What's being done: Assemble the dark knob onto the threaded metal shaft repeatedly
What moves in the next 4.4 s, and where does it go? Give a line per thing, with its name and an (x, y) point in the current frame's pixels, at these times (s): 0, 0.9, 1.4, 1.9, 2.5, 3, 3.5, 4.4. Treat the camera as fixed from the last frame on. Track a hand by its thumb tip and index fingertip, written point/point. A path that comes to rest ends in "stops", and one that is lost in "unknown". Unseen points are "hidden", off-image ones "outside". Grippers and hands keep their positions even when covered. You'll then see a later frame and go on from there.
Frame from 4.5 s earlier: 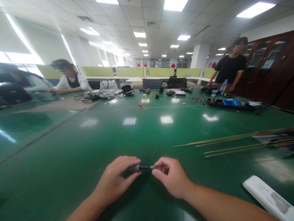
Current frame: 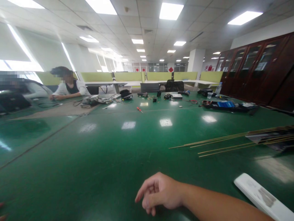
right hand: (141, 212)/(136, 205) (141, 220)/(137, 209) outside/(136, 210) (143, 188)/(145, 181) (151, 186)/(147, 171) (151, 183)/(147, 178) (148, 184)/(147, 181) (148, 183)/(147, 182)

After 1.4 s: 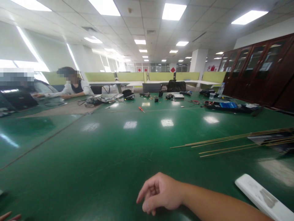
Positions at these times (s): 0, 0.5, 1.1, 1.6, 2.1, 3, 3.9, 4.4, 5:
right hand: (142, 217)/(138, 206) (144, 185)/(146, 179) (152, 183)/(149, 169) (152, 180)/(149, 176) (149, 181)/(148, 178) (149, 180)/(148, 179) (149, 180)/(150, 179) (150, 179)/(152, 178) (150, 178)/(151, 177)

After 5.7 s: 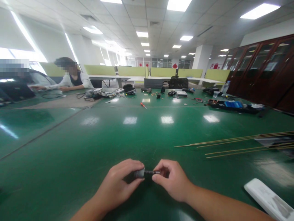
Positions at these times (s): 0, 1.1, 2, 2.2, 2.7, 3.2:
dark ribbed knob: (149, 174) (149, 173) (149, 172) (149, 172) (149, 171) (157, 170)
left hand: (141, 175)/(145, 169) (140, 173)/(144, 167) (139, 174)/(142, 168) (140, 174)/(143, 167) (140, 172)/(144, 166) (137, 173)/(140, 164)
right hand: (153, 178)/(155, 178) (154, 177)/(155, 176) (153, 175)/(154, 174) (153, 175)/(154, 174) (153, 174)/(155, 173) (154, 171)/(158, 172)

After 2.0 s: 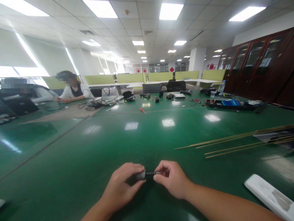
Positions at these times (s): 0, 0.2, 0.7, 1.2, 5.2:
dark ribbed knob: (151, 176) (151, 175) (151, 174) (158, 173) hidden
right hand: (154, 179)/(156, 177) (155, 179)/(156, 177) (155, 178)/(157, 176) (156, 174)/(160, 175) (151, 196)/(146, 198)

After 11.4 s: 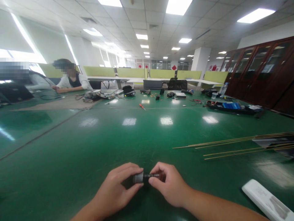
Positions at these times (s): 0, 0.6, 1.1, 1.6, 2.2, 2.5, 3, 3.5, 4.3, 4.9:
dark ribbed knob: (149, 177) (149, 177) (149, 176) (149, 176) (151, 174) (152, 174) (153, 173) (154, 173) stops
left hand: (140, 181)/(144, 173) (139, 181)/(144, 173) (140, 181)/(143, 173) (139, 180)/(143, 172) (137, 179)/(142, 171) (137, 179)/(141, 171) (137, 179)/(141, 170) (136, 178)/(140, 170) stops

